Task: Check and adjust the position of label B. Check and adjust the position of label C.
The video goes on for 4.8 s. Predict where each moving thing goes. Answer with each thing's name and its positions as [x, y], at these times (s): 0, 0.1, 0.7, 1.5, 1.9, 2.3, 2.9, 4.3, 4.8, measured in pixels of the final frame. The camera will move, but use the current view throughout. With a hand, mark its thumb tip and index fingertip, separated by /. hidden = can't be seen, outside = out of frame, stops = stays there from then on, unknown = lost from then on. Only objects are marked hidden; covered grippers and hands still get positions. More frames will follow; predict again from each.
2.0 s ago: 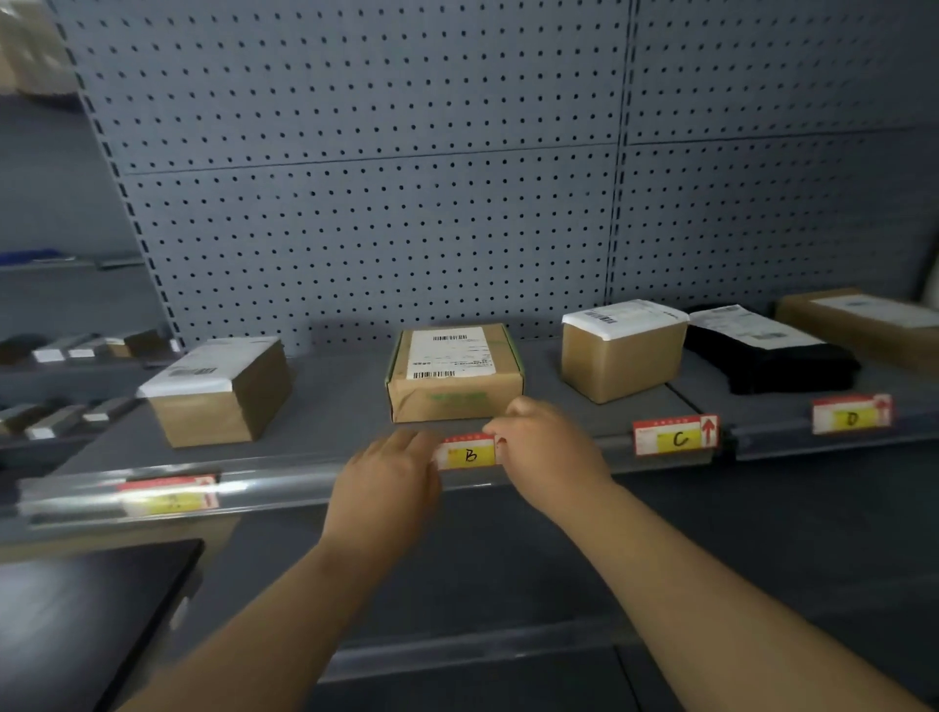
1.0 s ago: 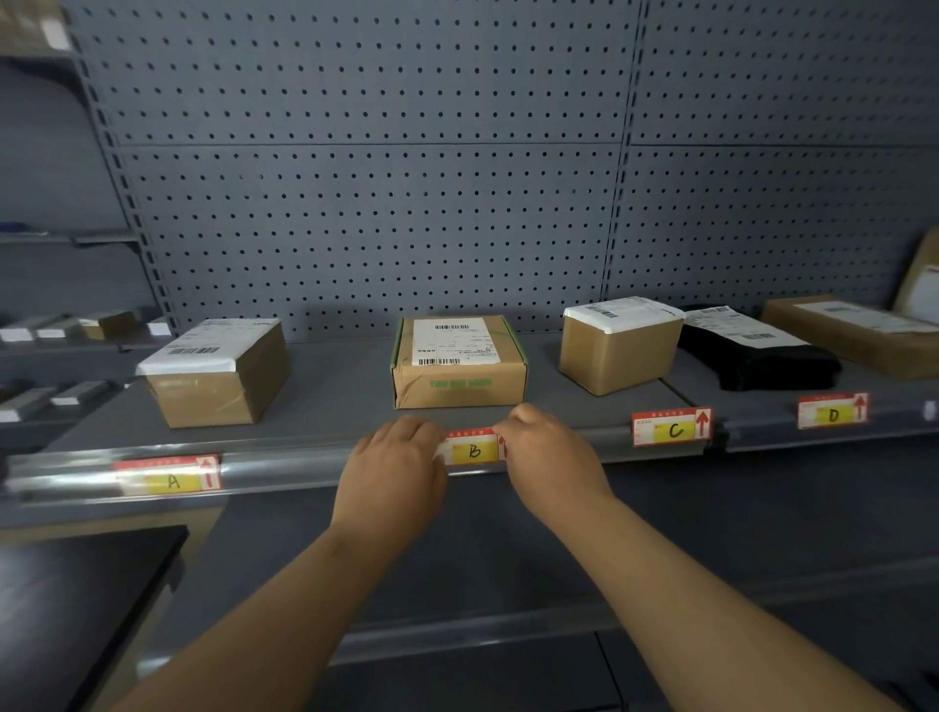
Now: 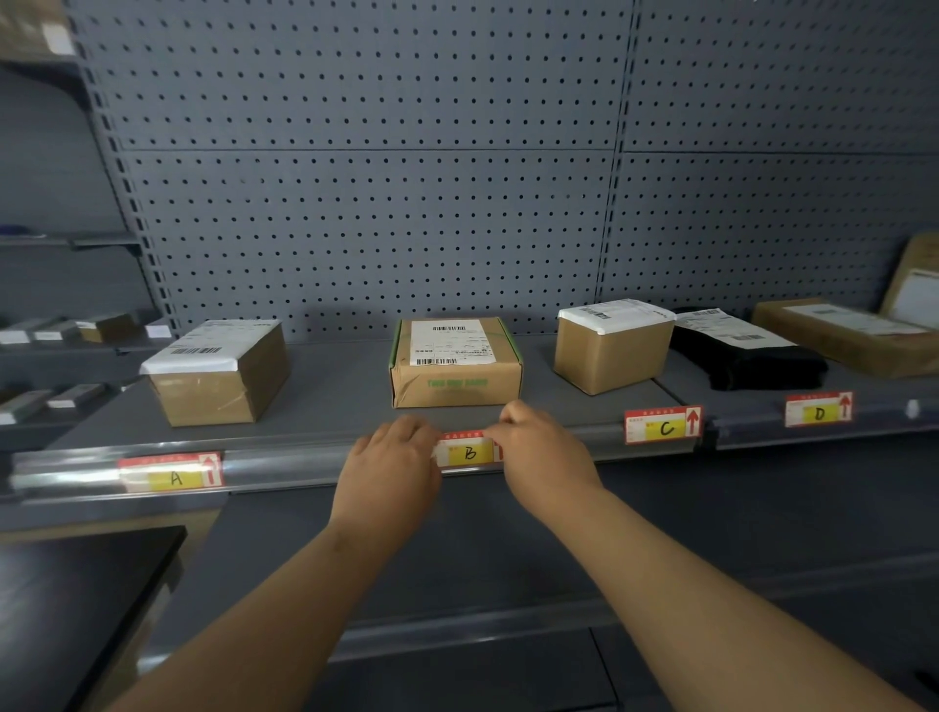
left hand: [428, 454]/[435, 438] [427, 453]/[436, 434] [422, 460]/[429, 440] [591, 447]/[597, 426] [636, 423]/[633, 418] [631, 431]/[630, 424] [639, 430]/[635, 415] [628, 447]/[626, 432] [627, 446]/[625, 434]
right hand: [514, 453]/[496, 438] [515, 454]/[495, 436] [521, 452]/[488, 432] [663, 392]/[642, 385] [686, 403]/[663, 399] [693, 411]/[667, 409] [696, 412]/[664, 405] [702, 422]/[659, 415] [706, 424]/[661, 416]

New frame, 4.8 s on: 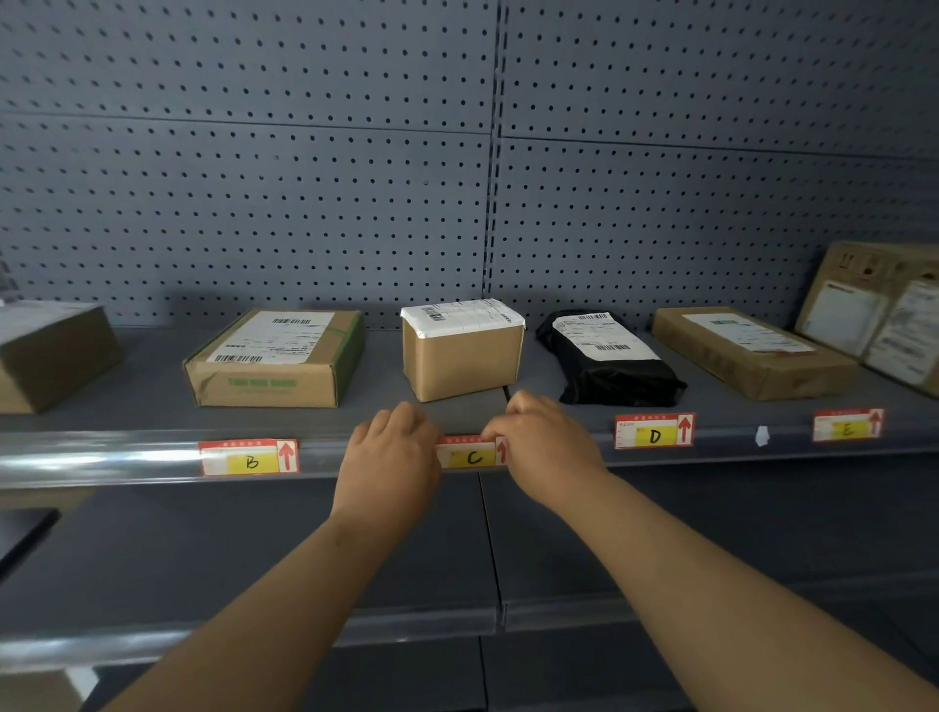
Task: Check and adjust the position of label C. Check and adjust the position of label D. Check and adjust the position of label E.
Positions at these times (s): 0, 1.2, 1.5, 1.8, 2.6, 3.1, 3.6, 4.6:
left hand: [429, 461]/[430, 448] [618, 439]/[629, 415] [614, 444]/[625, 428] [615, 443]/[624, 435] [621, 441]/[626, 429] [619, 442]/[624, 432] [620, 446]/[624, 434] [826, 420]/[819, 394]
right hand: [517, 442]/[476, 431] [704, 423]/[675, 412] [704, 428]/[678, 418] [699, 433]/[684, 424] [703, 437]/[682, 427] [700, 435]/[679, 429] [700, 429]/[670, 423] [881, 404]/[847, 394]

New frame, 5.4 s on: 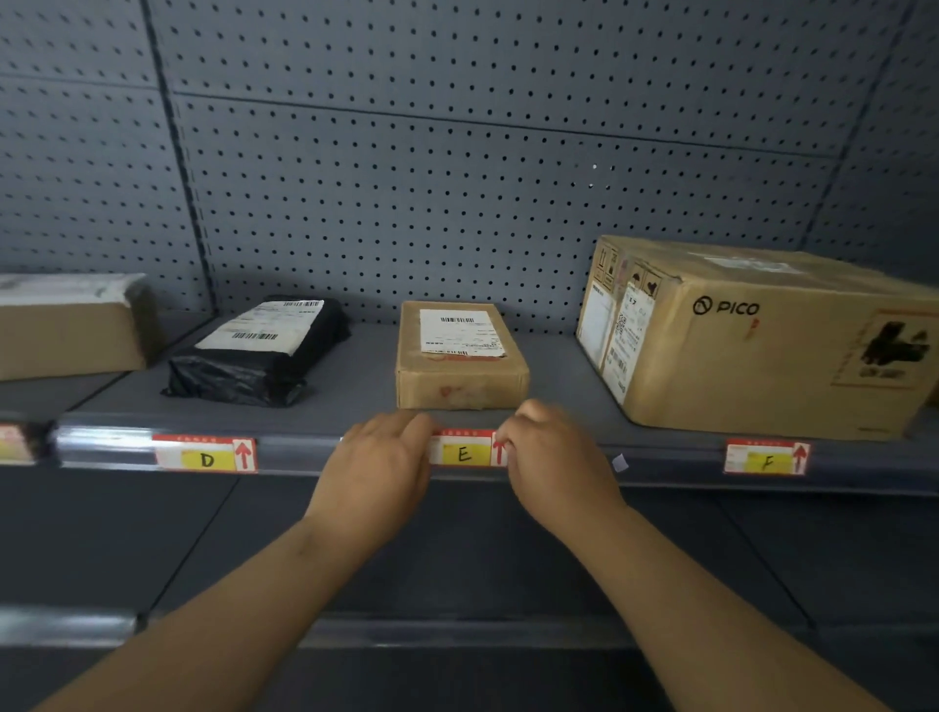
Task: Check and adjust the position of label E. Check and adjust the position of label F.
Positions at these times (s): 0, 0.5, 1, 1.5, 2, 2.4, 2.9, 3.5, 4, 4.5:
left hand: [412, 459]/[422, 448] [412, 464]/[427, 444] [414, 476]/[428, 434] [413, 474]/[423, 445] [414, 467]/[421, 443] [409, 464]/[419, 445] [412, 473]/[418, 451] [426, 465]/[429, 445] [617, 463]/[611, 442] [743, 457]/[753, 429]
right hand: [514, 440]/[499, 438] [507, 436]/[493, 424] [519, 461]/[505, 456] [509, 450]/[494, 434] [501, 454]/[493, 433] [501, 449]/[492, 436] [499, 447]/[488, 438] [532, 435]/[504, 409] [735, 434]/[713, 433] [843, 452]/[814, 453]

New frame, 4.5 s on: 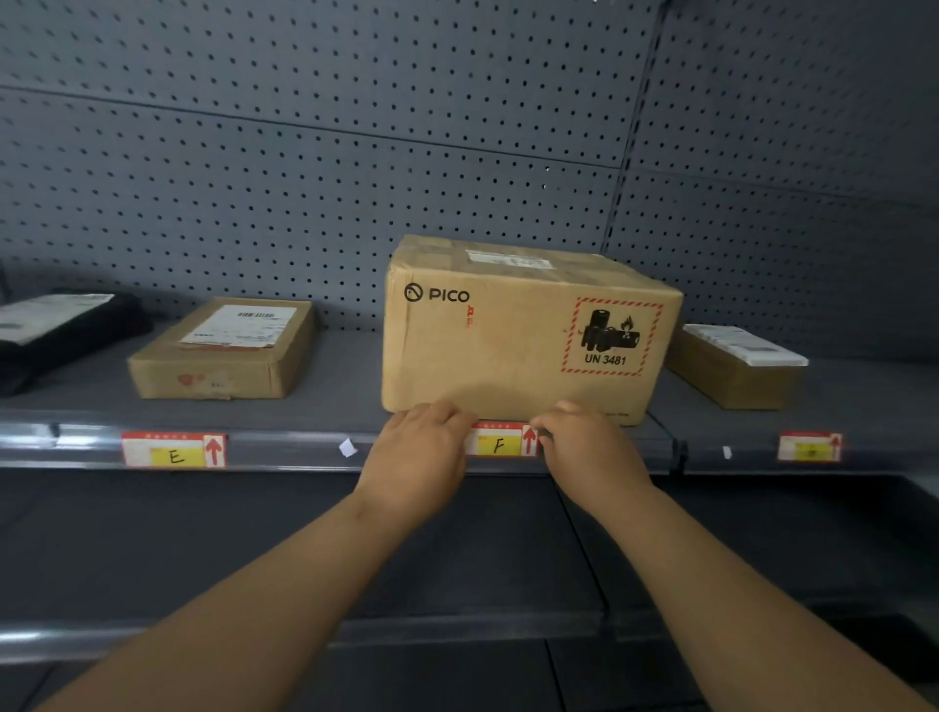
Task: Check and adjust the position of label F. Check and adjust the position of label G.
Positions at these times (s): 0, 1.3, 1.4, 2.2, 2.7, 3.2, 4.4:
red and yellow label F: [499, 439] [501, 443] [500, 445] [498, 447] [496, 452] [496, 456] [484, 456]
left hand: [454, 438]/[475, 412] [465, 445]/[472, 428] [470, 443]/[474, 426] [457, 448]/[462, 431] [456, 453]/[461, 436] [458, 461]/[461, 442] [754, 433]/[752, 408]
right hand: [552, 432]/[536, 435] [533, 434]/[519, 421] [528, 436]/[521, 424] [532, 445]/[521, 431] [525, 449]/[518, 438] [527, 449]/[517, 434] [825, 430]/[796, 414]

